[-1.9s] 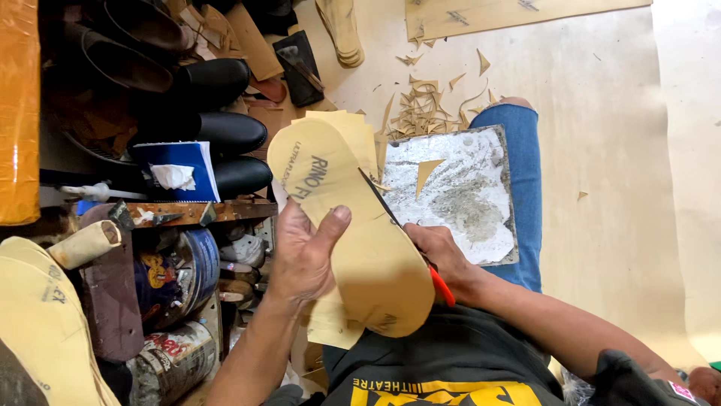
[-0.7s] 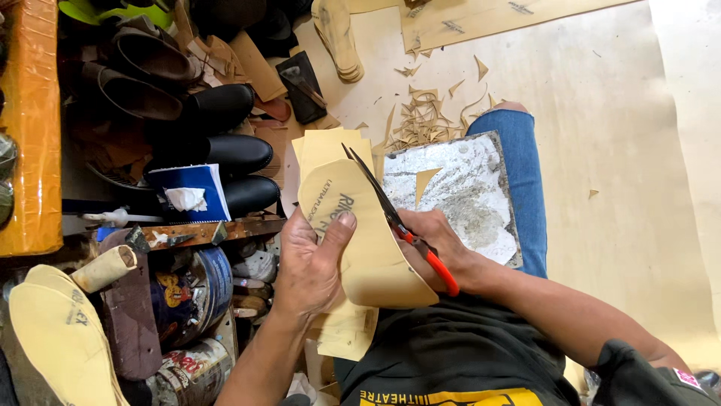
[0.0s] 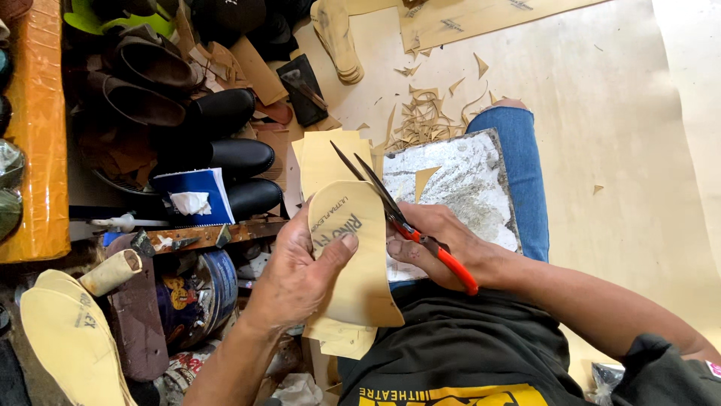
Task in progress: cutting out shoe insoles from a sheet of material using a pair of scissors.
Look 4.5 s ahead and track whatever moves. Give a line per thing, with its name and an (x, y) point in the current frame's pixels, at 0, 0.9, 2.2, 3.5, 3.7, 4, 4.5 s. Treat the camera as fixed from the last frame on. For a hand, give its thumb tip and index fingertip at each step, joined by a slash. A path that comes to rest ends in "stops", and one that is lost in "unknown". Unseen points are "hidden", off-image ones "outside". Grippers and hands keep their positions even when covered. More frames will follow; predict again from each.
red-handled scissors: (403, 223) (430, 244) (398, 203) (423, 233) (422, 237) (417, 239) (414, 241)
tan insole stamped RINO FLEX: (355, 254) (350, 274) (318, 188) (319, 187) (316, 184) (311, 172) (310, 173)
left hand: (355, 232)/(356, 214) (352, 257)/(361, 242) (356, 193)/(331, 167) (349, 220)/(340, 180) (344, 208)/(334, 173) (363, 221)/(348, 182) (360, 223)/(346, 183)
right hand: (390, 241)/(400, 245) (423, 260)/(440, 265) (386, 212)/(391, 222) (412, 247)/(421, 252) (412, 255)/(427, 258) (402, 254)/(415, 248) (403, 257)/(417, 253)

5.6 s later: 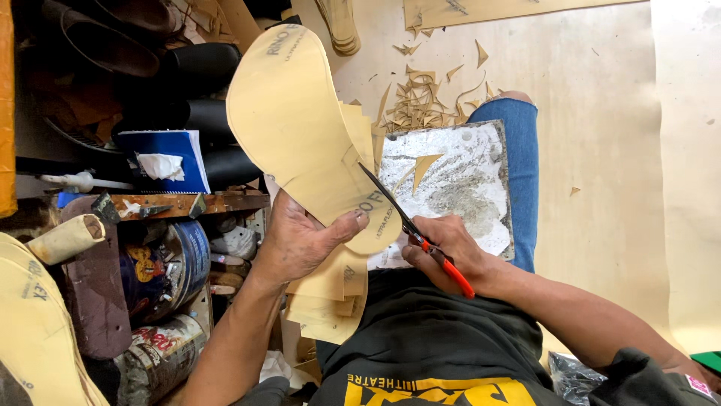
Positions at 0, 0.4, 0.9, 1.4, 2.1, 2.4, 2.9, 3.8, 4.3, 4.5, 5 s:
red-handled scissors: (413, 231) (415, 221) (417, 224) (405, 185) (471, 76) (471, 85) (474, 94) (482, 80) (473, 119) (425, 186) (440, 90)
tan insole stamped RINO FLEX: (306, 144) (316, 141) (321, 144) (341, 153) (199, 161) (148, 201) outside (15, 335) stops
tan insole piece stamped JAVA RINO: (330, 231) (330, 231) (330, 231) (330, 231) (330, 231) (330, 231) (330, 231) (339, 216) (302, 201) (293, 203) (296, 218)
left hand: (363, 216)/(354, 171) (359, 199)/(353, 162) (358, 203)/(342, 150) (375, 193)/(357, 149) (184, 180)/(188, 156) (168, 226)/(147, 191) outside (359, 239)/(321, 198) (297, 205)/(294, 178) (289, 218)/(274, 175) (242, 182)/(240, 162)
right hand: (406, 245)/(420, 252) (403, 226)/(399, 230) (409, 240)/(408, 246) (422, 201)/(407, 207) (430, 92)/(437, 90) (438, 95)/(450, 90) (452, 82)/(459, 83) (453, 85)/(453, 88) (434, 127)/(433, 162) (417, 199)/(425, 186) (434, 109)/(446, 89)

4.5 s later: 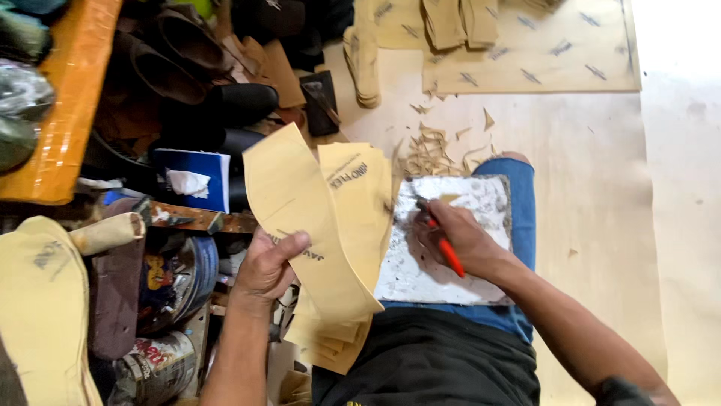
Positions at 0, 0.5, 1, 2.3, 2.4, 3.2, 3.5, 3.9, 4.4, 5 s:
red-handled scissors: (430, 223) (450, 144) (416, 239) (468, 212) (440, 223) (425, 237) (432, 239) (465, 224) (430, 231) (423, 238)
tan insole piece stamped JAVA RINO: (310, 226) (311, 240) (353, 260) (294, 73) (263, 106) (326, 183) (326, 179) (365, 185) (375, 248) (375, 256)
left hand: (307, 237)/(298, 198) (270, 200)/(270, 183) (344, 206)/(348, 188) (274, 152)/(244, 120) (357, 196)/(328, 149) (365, 211)/(353, 179) (371, 220)/(367, 186) (407, 263)/(410, 209) (376, 208)/(374, 190) (377, 220)/(374, 201)
right hand: (423, 234)/(431, 223) (442, 159)/(454, 143) (404, 261)/(403, 241) (448, 228)/(454, 251) (426, 239)/(428, 251) (412, 247)/(415, 248) (422, 247)/(430, 258) (428, 240)/(436, 250) (408, 251)/(409, 247) (414, 254)/(413, 253)

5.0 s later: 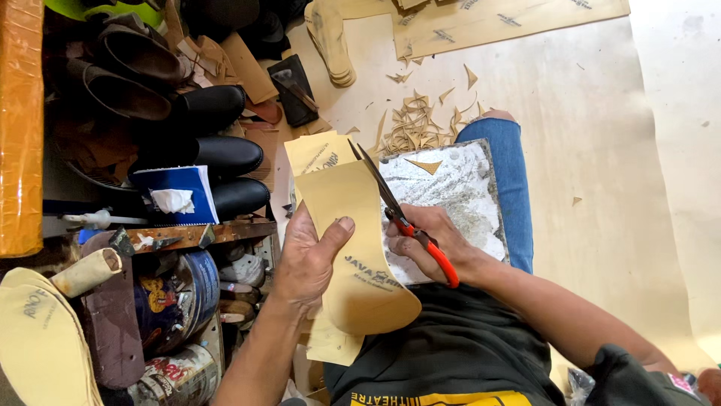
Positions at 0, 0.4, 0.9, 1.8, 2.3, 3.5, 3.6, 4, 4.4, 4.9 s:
red-handled scissors: (402, 222) (422, 230) (464, 185) (393, 219) (412, 226) (401, 229) (403, 230) (407, 224) (433, 195) (407, 131)
tan insole piece stamped JAVA RINO: (355, 250) (343, 272) (294, 113) (307, 189) (310, 187) (319, 202) (322, 205) (333, 208) (296, 247) (316, 254)
left hand: (347, 215)/(341, 196) (348, 234)/(349, 222) (175, 181)/(137, 139) (342, 199)/(309, 166) (349, 212)/(332, 177) (363, 228)/(349, 193) (366, 228)/(353, 193) (374, 233)/(365, 198) (314, 261)/(301, 228) (319, 333)/(277, 264)
right hand: (395, 241)/(394, 239) (423, 246)/(423, 255) (440, 193)/(459, 229) (386, 245)/(389, 241) (407, 242)/(416, 245) (394, 242)/(396, 240) (394, 244)/(405, 243) (396, 232)/(412, 241) (404, 224)/(402, 208) (411, 153)/(411, 137)

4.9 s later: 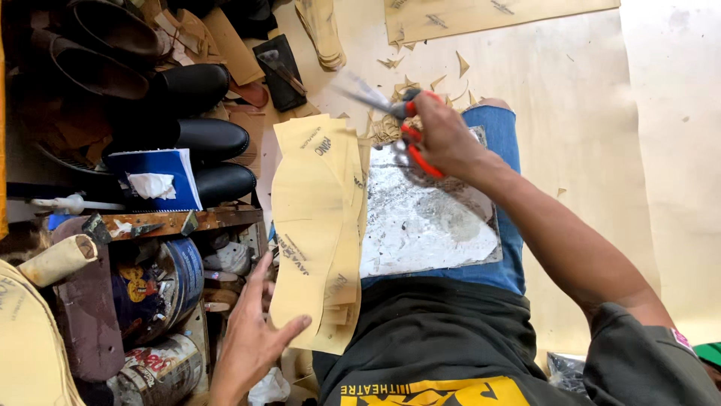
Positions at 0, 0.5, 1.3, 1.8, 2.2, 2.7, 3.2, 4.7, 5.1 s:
red-handled scissors: (402, 113) (412, 121) (400, 209) (397, 234) (394, 229) (366, 203) (370, 201) (389, 206) (397, 216)
tan insole piece stamped JAVA RINO: (306, 239) (179, 329) (319, 206) (337, 219) (345, 223) (349, 224) (365, 235) (342, 233) (337, 244)
left hand: (309, 319)/(265, 249) (114, 345)/(107, 336) (313, 199)/(295, 157) (331, 217)/(317, 182) (336, 218)/(316, 179) (329, 201)/(317, 180) (342, 211)/(331, 194) (345, 188)/(345, 185) (341, 209)/(346, 202)
right hand: (405, 136)/(406, 120) (422, 141)/(425, 126) (389, 228)/(380, 223) (377, 245)/(370, 234) (383, 245)/(393, 248) (381, 246)/(394, 245) (377, 239)/(391, 240) (377, 226)/(386, 228) (381, 230)/(386, 230)

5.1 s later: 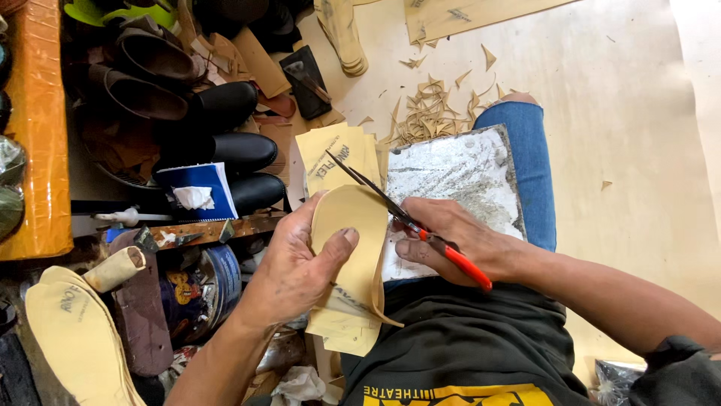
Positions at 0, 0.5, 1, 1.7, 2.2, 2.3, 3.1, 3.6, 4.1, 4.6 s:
red-handled scissors: (413, 226) (427, 236) (444, 212) (401, 209) (406, 210) (409, 216) (421, 227) (420, 231) (419, 232) (421, 237)
tan insole piece stamped JAVA RINO: (351, 257) (344, 270) (329, 255) (314, 198) (316, 196) (323, 193) (318, 184) (300, 165) (308, 166) (295, 167)
left hand: (355, 222)/(360, 215) (348, 243)/(357, 234) (249, 212)/(319, 211) (360, 197)/(345, 178) (352, 206)/(336, 181) (351, 211)/(337, 181) (351, 218)/(348, 189) (354, 200)/(338, 170) (363, 214)/(349, 177) (340, 200)/(320, 163)
right hand: (397, 240)/(404, 239) (418, 253)/(432, 256) (437, 229)/(447, 246) (389, 220)/(392, 226) (392, 229)/(394, 232) (399, 236)/(405, 241) (410, 246)/(420, 250) (411, 247)/(423, 248) (404, 250)/(417, 246) (409, 242)/(425, 249)

